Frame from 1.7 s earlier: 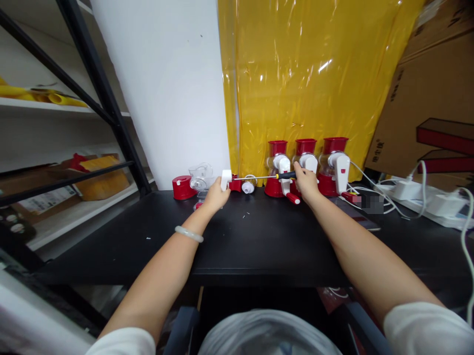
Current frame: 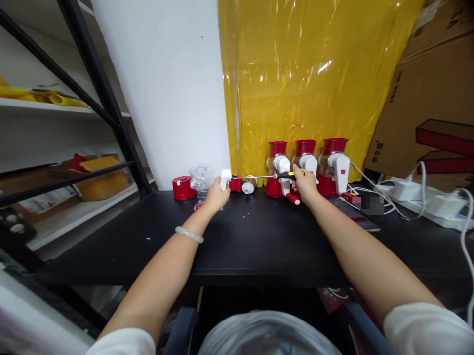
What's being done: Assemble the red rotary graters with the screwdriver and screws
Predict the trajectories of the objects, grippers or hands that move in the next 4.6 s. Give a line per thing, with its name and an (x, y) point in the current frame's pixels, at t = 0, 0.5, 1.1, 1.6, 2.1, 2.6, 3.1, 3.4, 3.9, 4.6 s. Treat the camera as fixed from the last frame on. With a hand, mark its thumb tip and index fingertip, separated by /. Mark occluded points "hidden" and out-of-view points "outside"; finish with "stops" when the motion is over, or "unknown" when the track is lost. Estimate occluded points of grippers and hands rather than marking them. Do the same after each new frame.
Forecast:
right hand: (291, 164)/(293, 176) (292, 164)/(292, 173) (294, 165)/(295, 166) (291, 163)/(294, 169) (291, 164)/(294, 173) (296, 165)/(294, 171) (295, 170)/(295, 168) (292, 168)/(295, 168) (291, 164)/(294, 169) (291, 164)/(293, 177)

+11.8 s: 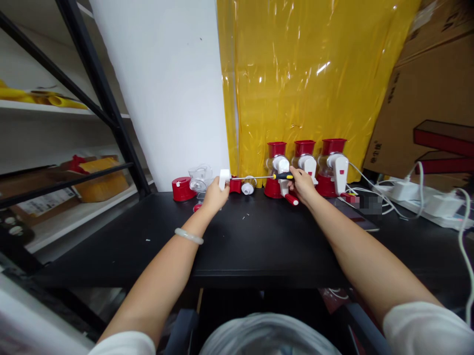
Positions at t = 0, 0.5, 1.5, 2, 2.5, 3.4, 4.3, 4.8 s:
white crank handle with red grip: (222, 184) (222, 182) (222, 182) (222, 182) (222, 183) (226, 190) (226, 198) (228, 196)
left hand: (228, 184)/(227, 183) (227, 183)/(225, 179) (227, 182)/(224, 179) (228, 183)/(224, 179) (226, 183)/(223, 178) (242, 185)/(237, 191) (236, 190)/(246, 188) (240, 190)/(240, 188)

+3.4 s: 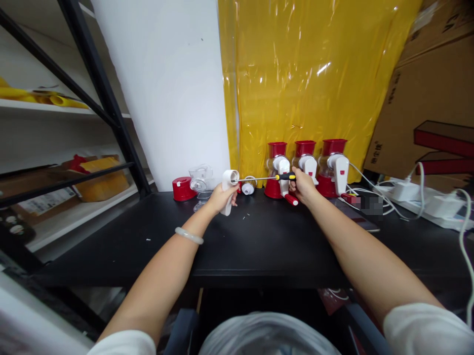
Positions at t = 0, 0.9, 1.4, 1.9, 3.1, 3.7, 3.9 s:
black and yellow screwdriver: (277, 177) (280, 173) (281, 174) (283, 171) (268, 185) (271, 203) (266, 206)
white crank handle with red grip: (227, 190) (226, 198) (229, 195) (226, 192) hidden (209, 215) (209, 215)
right hand: (291, 166)/(293, 175) (298, 161)/(298, 171) (299, 162)/(300, 172) (306, 162)/(305, 170) (271, 179)/(274, 179) (277, 208)/(277, 203) (280, 212)/(279, 207)

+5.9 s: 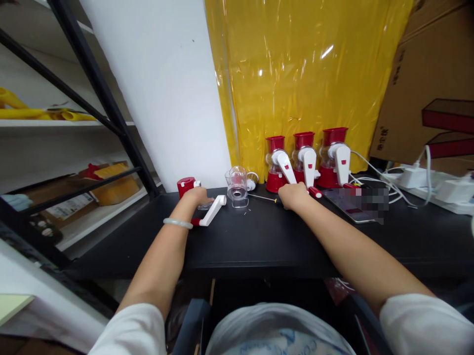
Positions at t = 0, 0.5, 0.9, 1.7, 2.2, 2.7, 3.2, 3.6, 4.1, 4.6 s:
black and yellow screwdriver: (275, 200) (274, 199) (273, 200) (273, 200) (273, 200) (273, 200) (274, 195) (289, 176) (281, 184) (290, 172)
clear plastic cover: (204, 205) (198, 200) (215, 160) (230, 171) (231, 176) (231, 176) (234, 173) stops
small silver screw: (249, 210) (249, 210) (249, 210) (249, 210) (249, 210) (249, 210) (249, 210) (249, 210) (250, 209) (248, 192)
left hand: (213, 199)/(208, 198) (210, 191)/(208, 193) (217, 167)/(214, 172) (219, 176)/(219, 171) (222, 181)/(230, 174) (224, 182)/(232, 167) (233, 187)/(239, 173) (235, 187)/(239, 173) (235, 187)/(234, 172) (246, 197)/(243, 189)
right hand: (287, 201)/(283, 197) (281, 191)/(280, 194) (234, 174)/(236, 149) (232, 176)/(227, 161) (232, 179)/(229, 171) (257, 173)/(259, 172) (281, 199)/(282, 196) (295, 162)/(302, 160) (292, 165)/(298, 167) (305, 153)/(313, 157)

